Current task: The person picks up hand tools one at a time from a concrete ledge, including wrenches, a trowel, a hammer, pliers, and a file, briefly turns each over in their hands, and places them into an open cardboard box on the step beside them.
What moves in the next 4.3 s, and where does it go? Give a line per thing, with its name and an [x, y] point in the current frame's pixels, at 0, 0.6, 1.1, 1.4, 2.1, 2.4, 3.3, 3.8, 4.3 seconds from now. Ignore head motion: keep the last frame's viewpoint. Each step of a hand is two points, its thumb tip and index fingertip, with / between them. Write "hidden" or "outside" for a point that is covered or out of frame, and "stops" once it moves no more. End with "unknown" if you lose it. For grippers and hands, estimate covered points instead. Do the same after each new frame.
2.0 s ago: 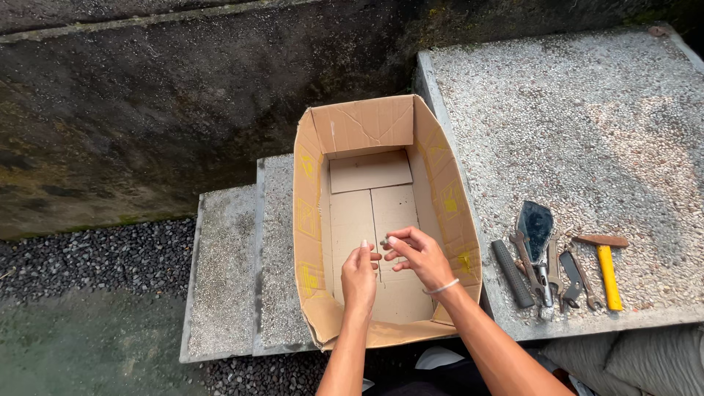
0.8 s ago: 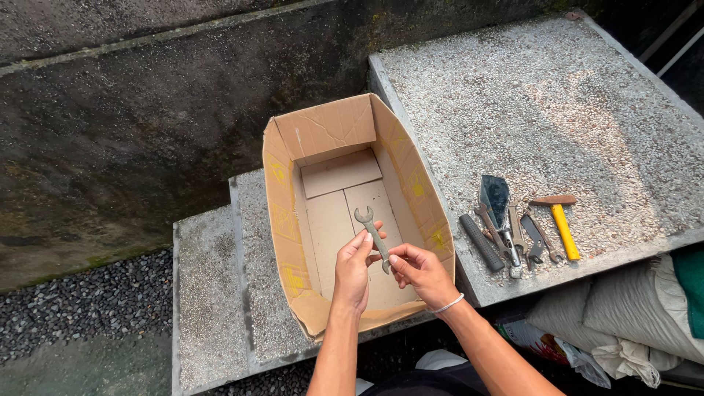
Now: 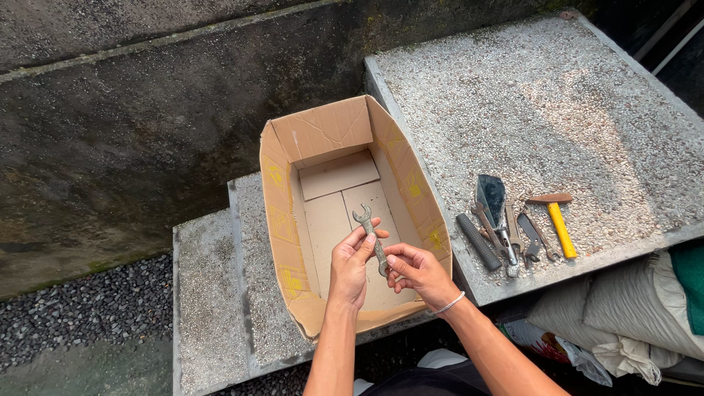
silver open-end wrench: [374, 239] [407, 229] [515, 225] [589, 225] [594, 218] [595, 208] [590, 220] stops
black cylindrical grip: [477, 242] [477, 242] [477, 242] [477, 242] [477, 242] [477, 242] [481, 230] [453, 224] [425, 239]
left hand: [372, 235]/[379, 221] [415, 259]/[426, 236] [497, 234]/[472, 206] [531, 224]/[518, 209] [497, 212]/[488, 205] [470, 210]/[463, 205] [446, 229]/[443, 225] [437, 227]/[457, 236] [425, 225]/[412, 209]
right hand: [392, 259]/[382, 258] [407, 212]/[401, 202] [531, 237]/[534, 226] [611, 235]/[617, 227] [600, 223]/[621, 219] [595, 220]/[614, 218] [496, 240]/[505, 238] [474, 233]/[464, 219] [456, 262]/[441, 241]

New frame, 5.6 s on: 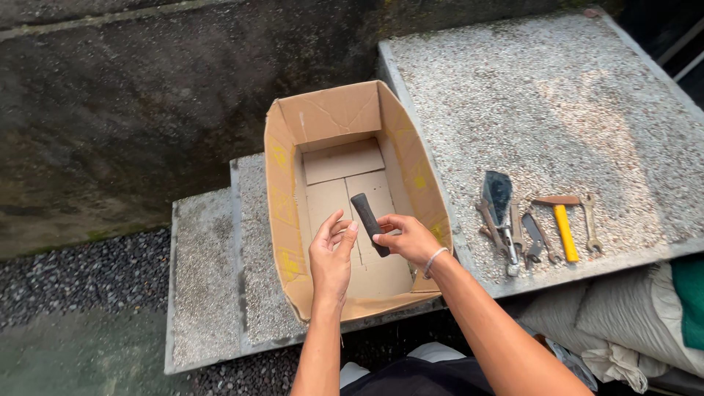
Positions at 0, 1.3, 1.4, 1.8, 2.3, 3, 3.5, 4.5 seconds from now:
black cylindrical grip: [371, 224] hidden hidden [343, 275] stops
trowel-shaped mirror with chrome stem: [499, 211] [499, 211] [499, 211] [499, 211] [516, 201] [474, 190] [451, 188] [446, 196]
left hand: [356, 224]/[343, 211] [362, 230]/[364, 226] [377, 227]/[378, 223] [447, 222]/[451, 218] [455, 223]/[458, 219] [468, 234]/[454, 227] [459, 242]/[467, 238] [452, 239]/[454, 234]
right hand: [374, 238]/[371, 231] [388, 192]/[391, 190] [426, 186]/[429, 183] [517, 235]/[530, 233] [530, 224]/[540, 223] [462, 219]/[463, 200] [464, 223]/[449, 217] [444, 228]/[449, 217]

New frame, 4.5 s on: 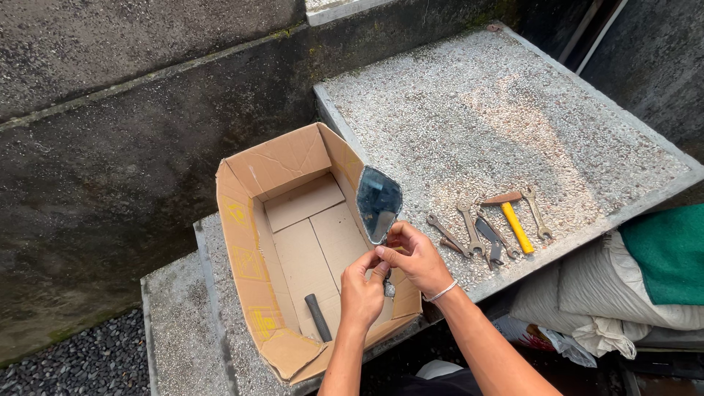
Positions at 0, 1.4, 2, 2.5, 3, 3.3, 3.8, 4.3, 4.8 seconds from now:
trowel-shaped mirror with chrome stem: [380, 218] [313, 288] [322, 287] stops
slim dark open-end wrench: [448, 235] [448, 235] [445, 230] [442, 226] [422, 223] [412, 234] [407, 236] [394, 269] [376, 264]
left hand: [387, 259]/[390, 254] [270, 326]/[270, 318] [352, 275]/[354, 270] [406, 258]/[406, 253] [402, 252]/[414, 257] [397, 252]/[413, 257] [391, 258]/[398, 261] [377, 232]/[376, 225] [367, 235]/[357, 223]
right hand: [379, 251]/[383, 238] [318, 306]/[326, 304] [417, 219]/[420, 213] [454, 240]/[458, 230] [426, 227]/[422, 219] [417, 240]/[410, 228] [416, 243]/[412, 232] [407, 289]/[393, 272] [381, 286]/[377, 282]

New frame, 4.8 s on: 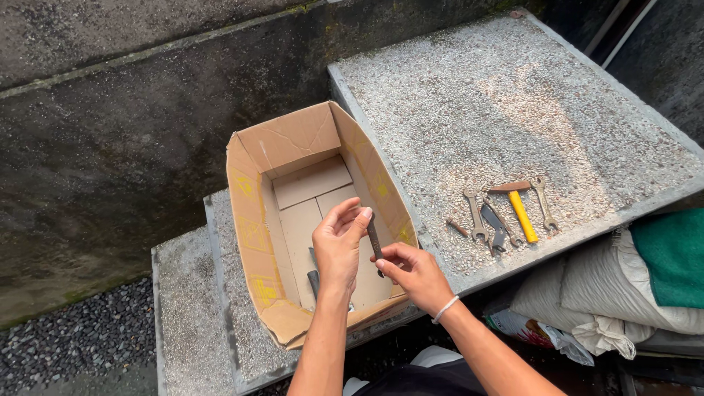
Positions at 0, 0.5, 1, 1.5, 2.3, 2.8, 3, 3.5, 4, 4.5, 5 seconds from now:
slim dark open-end wrench: [374, 241] [325, 249] [337, 276] [340, 274] stops
short rusty bolt: [456, 228] [456, 228] [456, 228] [456, 228] [435, 223] [414, 220] [413, 222] [410, 217] [408, 219] [356, 243] [353, 270]
left hand: [367, 212]/[358, 200] [291, 259]/[287, 254] [282, 270]/[281, 263] [353, 239]/[355, 237] [429, 229]/[431, 227] [411, 218]/[410, 215] [414, 217]/[409, 212] [408, 208]/[407, 205] [415, 239]/[418, 226] [338, 258]/[329, 248] [308, 262]/[304, 255]
right hand: [378, 264]/[374, 260] [324, 263]/[335, 265] [338, 282]/[344, 286] [394, 195]/[390, 190] [449, 219]/[448, 207] [433, 217]/[425, 207] [427, 216]/[419, 225] [424, 230]/[423, 214] [420, 215]/[409, 206] [352, 234]/[352, 228] [348, 263]/[347, 259]

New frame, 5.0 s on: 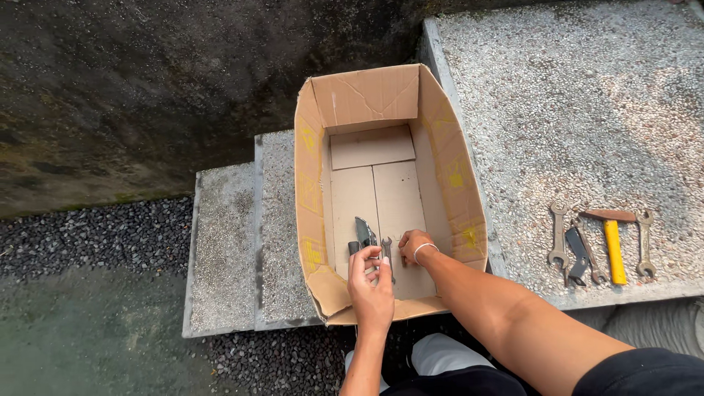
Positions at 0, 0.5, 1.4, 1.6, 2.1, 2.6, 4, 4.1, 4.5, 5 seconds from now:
short rusty bolt: [404, 260] hidden hidden hidden hidden [420, 260] stops
wide grey open-end wrench: [558, 235] [558, 235] [558, 235] [564, 228] [566, 226] [556, 228] [534, 268] [531, 273] [559, 286] [433, 240]
left hand: [385, 259]/[380, 249] [392, 262]/[389, 253] [484, 259]/[481, 251] [497, 258]/[494, 250] [524, 263]/[524, 259] [554, 277]/[555, 277] [522, 234]/[520, 226] [528, 234]/[528, 231] [578, 308]/[589, 297] [429, 284]/[427, 259]
right hand: [402, 253]/[401, 248] [408, 259]/[406, 244] [567, 254]/[588, 251] [573, 253]/[587, 247] [569, 252]/[584, 252] [571, 249]/[573, 238] [569, 317]/[558, 289] [547, 322]/[547, 285] [532, 272]/[531, 250] [433, 214]/[431, 201]

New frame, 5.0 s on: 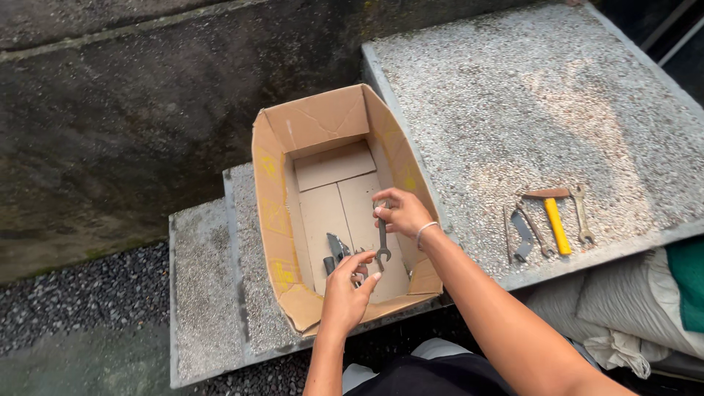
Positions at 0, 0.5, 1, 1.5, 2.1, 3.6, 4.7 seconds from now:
wide grey open-end wrench: [383, 236] [374, 263] [383, 264] stops
thin metal rod: [507, 233] [507, 233] [507, 233] [507, 233] [511, 217] [422, 229] hidden
left hand: [377, 276]/[373, 253] [344, 273]/[343, 264] [382, 252]/[382, 248] [484, 234]/[485, 232] [514, 226]/[524, 238] [428, 203]/[424, 197] [323, 262]/[325, 261]
right hand: [379, 212]/[376, 200] [368, 250]/[365, 243] [390, 196]/[386, 189] [519, 233]/[530, 223] [530, 219]/[529, 208] [437, 254]/[432, 247] [369, 271]/[371, 273]

